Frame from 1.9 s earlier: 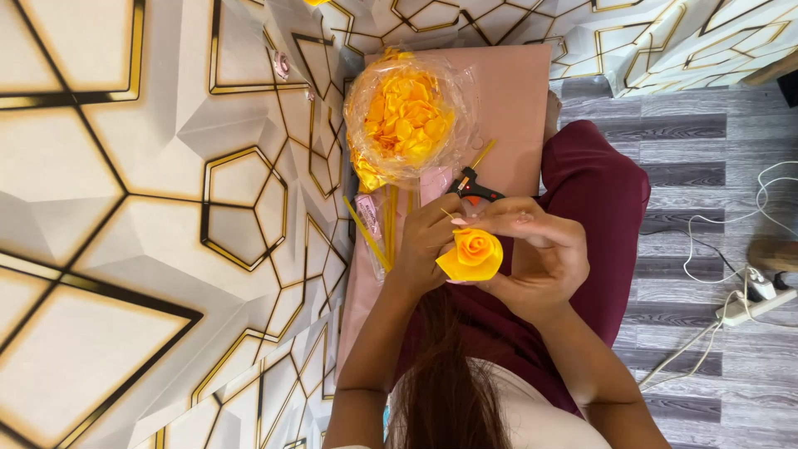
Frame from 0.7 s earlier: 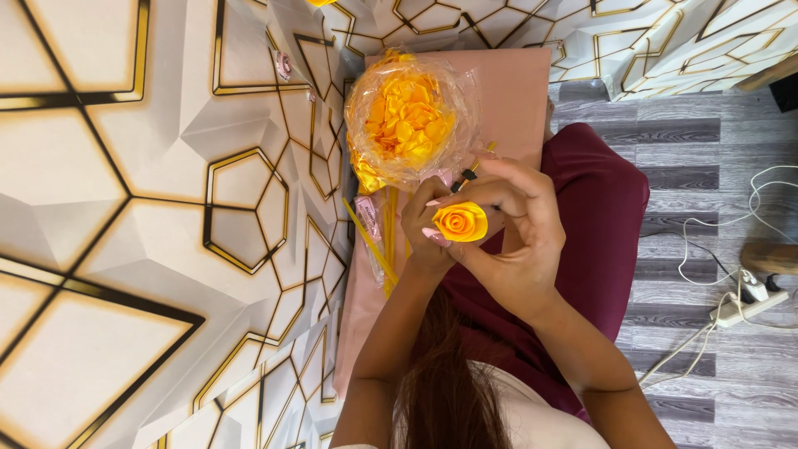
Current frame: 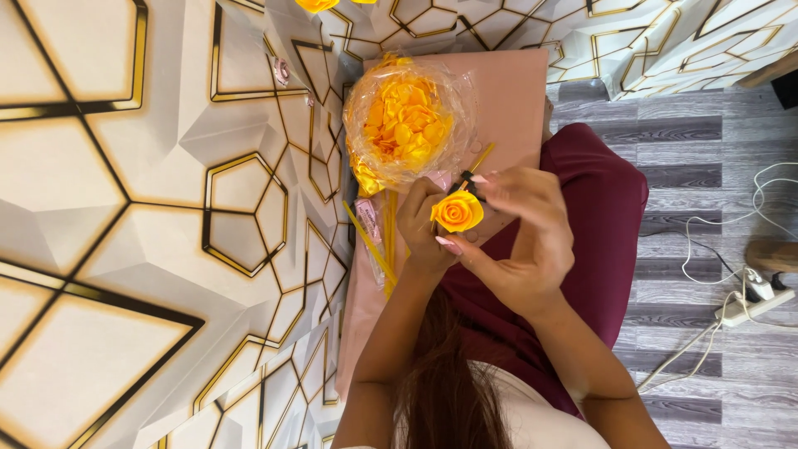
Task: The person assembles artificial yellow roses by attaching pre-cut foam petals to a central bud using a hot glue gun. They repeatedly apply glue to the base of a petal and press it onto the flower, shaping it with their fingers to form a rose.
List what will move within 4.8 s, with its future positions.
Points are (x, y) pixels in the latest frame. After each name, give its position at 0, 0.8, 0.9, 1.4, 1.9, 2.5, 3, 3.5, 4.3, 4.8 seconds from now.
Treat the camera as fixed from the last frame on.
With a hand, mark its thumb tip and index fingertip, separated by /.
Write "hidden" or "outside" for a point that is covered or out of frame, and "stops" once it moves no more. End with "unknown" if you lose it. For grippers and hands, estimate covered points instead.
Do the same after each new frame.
yellow rose on a stick: (456, 212) (470, 213) (469, 212) (472, 213) (484, 209) (479, 193) (480, 204) (474, 212) (448, 225) (370, 238)
left hand: (470, 216)/(448, 214) (470, 229)/(455, 213) (468, 226)/(453, 214) (476, 224)/(454, 212) (466, 203)/(456, 207) (470, 214)/(466, 197) (463, 214)/(471, 210) (463, 223)/(469, 223) (427, 233)/(448, 227) (358, 251)/(386, 241)
right hand: (444, 236)/(492, 195) (463, 229)/(484, 221) (464, 225)/(477, 216) (468, 223)/(476, 222) (474, 217)/(488, 229) (476, 205)/(491, 205) (467, 219)/(496, 217) (467, 223)/(473, 229) (448, 174)/(446, 171) (410, 144)/(405, 133)

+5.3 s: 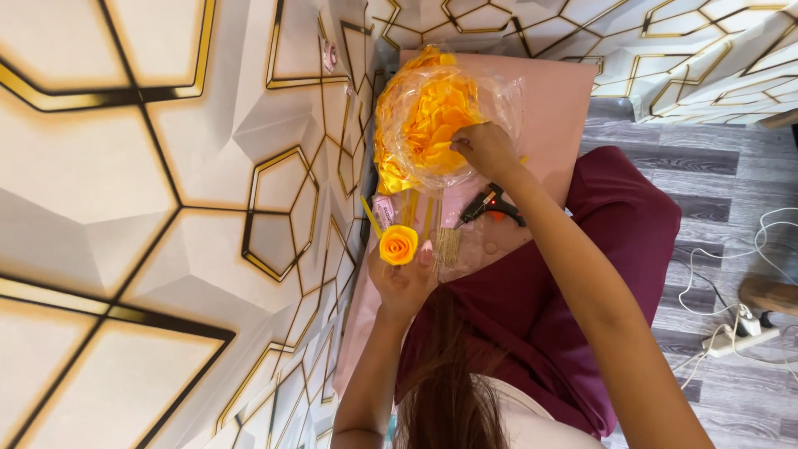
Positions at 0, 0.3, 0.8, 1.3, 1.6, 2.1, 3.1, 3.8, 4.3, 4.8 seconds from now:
yellow rose on a stick: (398, 246) (391, 200) (439, 122) (410, 118) (384, 134) (382, 161) (459, 175) (455, 174) (459, 179) (467, 185)
black hot glue gun: (487, 203) (487, 203) (487, 203) (487, 203) (490, 202) (524, 195) (575, 214) (594, 232) (619, 235) (644, 239)
yellow petal: hidden (455, 131) (455, 147) (444, 141) (426, 149) (433, 182) (476, 209) (480, 205) (484, 211) (486, 218)
left hand: (420, 255)/(417, 242) (421, 214)/(423, 206) (453, 151)/(448, 141) (427, 148)/(433, 148) (412, 161)/(419, 166) (414, 191)/(423, 200) (464, 205)/(466, 224) (463, 206)/(466, 227) (470, 212)/(471, 230) (472, 215)/(474, 232)
right hand: (454, 144)/(453, 142) (464, 137)/(470, 127) (463, 148)/(460, 136) (488, 122)/(482, 127) (493, 225)/(512, 200) (521, 212)/(542, 191) (548, 208)/(572, 204) (553, 212)/(578, 205) (561, 206)/(588, 201) (571, 202)/(598, 192)

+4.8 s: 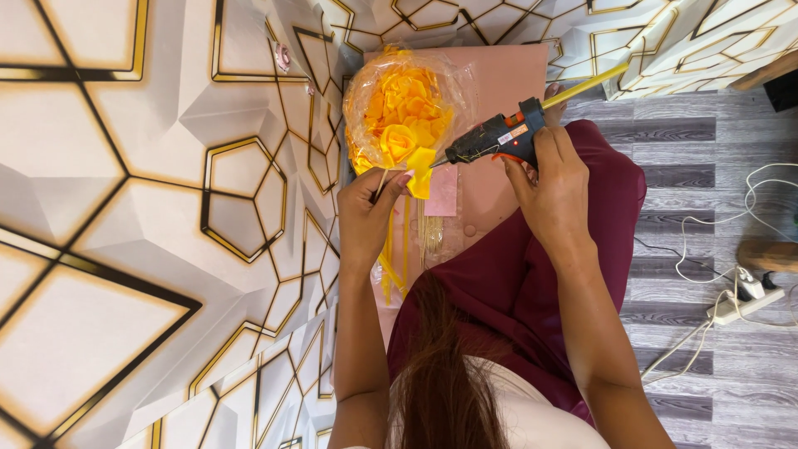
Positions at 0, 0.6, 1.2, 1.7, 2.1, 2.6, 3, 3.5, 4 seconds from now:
yellow rose on a stick: (398, 143) (410, 149) (415, 155) (377, 153) (385, 147) (423, 139) (440, 141) (382, 135) (415, 160)
black hot glue gun: (501, 136) (504, 125) (506, 117) (484, 167) (478, 172) stops
yellow petal: (420, 173) (425, 180) (427, 183) (417, 171) (435, 174) (485, 193) (481, 206) (483, 174) (484, 190)
left hand: (406, 171)/(413, 189) (407, 179)/(415, 193) (414, 182)/(418, 196) (404, 178)/(404, 176) (413, 183)/(413, 173) (465, 193)/(446, 162) (470, 194)/(456, 164) (401, 170)/(405, 165) (409, 190)/(433, 191)
right hand: (507, 155)/(529, 142) (513, 147)/(534, 131) (506, 138)/(530, 132) (485, 182)/(502, 172) (473, 152)/(479, 144) (476, 188)/(454, 177) (485, 194)/(475, 192) (499, 178)/(495, 171) (499, 205)/(497, 200)

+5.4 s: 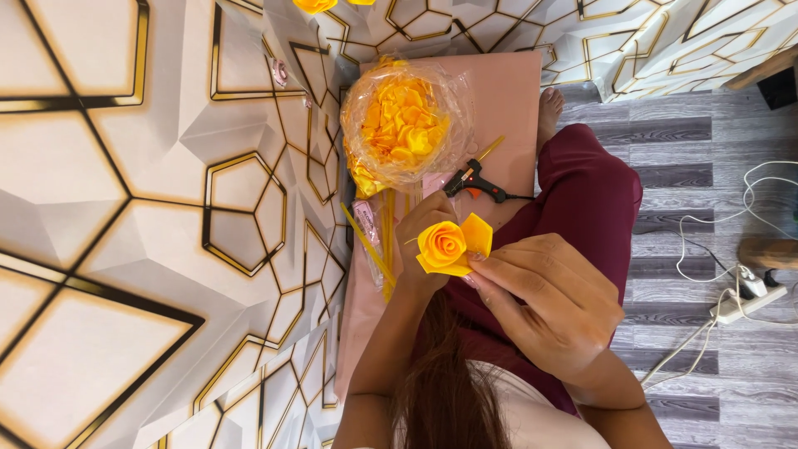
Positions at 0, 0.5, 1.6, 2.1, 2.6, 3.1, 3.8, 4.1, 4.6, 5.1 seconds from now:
yellow rose on a stick: (445, 243) (450, 244) (449, 255) (458, 251) (465, 251) (464, 252) (465, 254) (475, 257) (482, 260) (492, 263)
yellow petal: (466, 251) (469, 257) (470, 260) (477, 241) (468, 274) (460, 276) (457, 275) (464, 277) (468, 280) (473, 282)
left hand: (466, 219)/(450, 236) (475, 221)/(456, 239) (477, 233)/(459, 240) (474, 249)/(460, 235) (457, 243)/(459, 239) (458, 249)/(459, 241) (457, 250)/(457, 246) (473, 255)/(470, 257) (476, 259)/(479, 261) (482, 259)/(492, 247)
right hand: (467, 271)/(475, 260) (470, 278)/(477, 268) (505, 266)/(514, 238) (497, 246)/(517, 224) (497, 240)/(516, 220) (498, 246)/(506, 215) (472, 261)/(501, 218) (475, 258)/(494, 236) (484, 259)/(508, 236) (480, 262)/(481, 243)

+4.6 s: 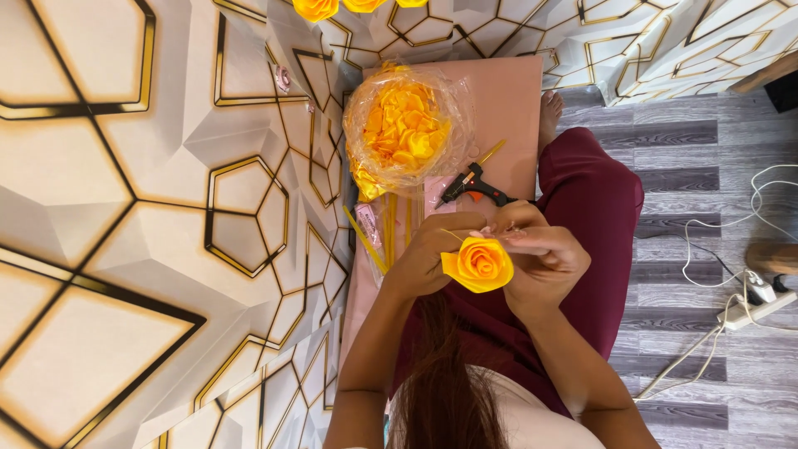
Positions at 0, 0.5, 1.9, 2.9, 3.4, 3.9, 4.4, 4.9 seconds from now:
yellow rose on a stick: (481, 263) (491, 266) (494, 260) (471, 218) (479, 228) (492, 265) (475, 238) (465, 235)
left hand: (475, 262)/(480, 264) (481, 262)/(492, 251) (479, 271)/(484, 240) (473, 211)/(474, 208) (467, 228)/(481, 215) (461, 253)/(483, 259) (457, 246)/(479, 247) (465, 234)/(494, 220)
right hand: (484, 262)/(507, 239) (479, 265)/(480, 246) (453, 269)/(477, 244) (445, 212)/(454, 207) (451, 225)/(459, 220) (464, 286)/(458, 231) (463, 249)/(467, 230) (461, 247)/(459, 232)

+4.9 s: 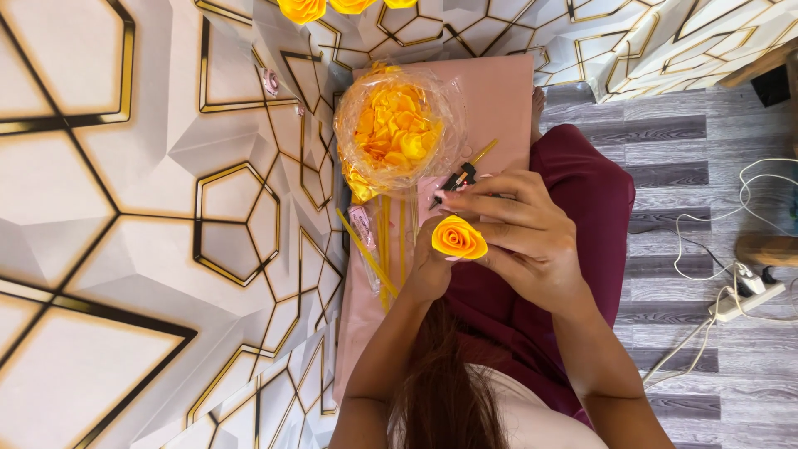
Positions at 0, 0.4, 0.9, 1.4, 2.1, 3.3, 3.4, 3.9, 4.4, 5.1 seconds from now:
yellow rose on a stick: (458, 238) (473, 235) (477, 230) (352, 243) (347, 189) (339, 151) (335, 152) (370, 154) (390, 159) (393, 160)
black hot glue gun: (460, 178) (460, 178) (460, 178) (460, 178) (460, 178) (457, 183) (467, 178) (500, 154) (470, 165) (472, 172)
yellow petal: hidden hidden hidden (409, 141) (405, 138) (400, 174) (394, 174) (413, 177) (412, 184) (414, 186)
left hand: (457, 238)/(486, 222) (454, 240)/(485, 239) (452, 225)/(482, 245) (381, 255)/(378, 254) (376, 195)/(374, 206) (382, 177)/(380, 169) (378, 177)/(374, 168) (400, 181)/(394, 175) (402, 186)/(397, 179) (400, 188)/(399, 182)
right hand: (453, 251)/(451, 235) (478, 258)/(468, 228) (478, 258)/(474, 228) (408, 130)/(423, 139) (420, 135)/(411, 127) (461, 195)/(480, 177) (468, 193)/(492, 174) (492, 171)/(511, 149) (475, 178)/(496, 164) (480, 184)/(503, 163)

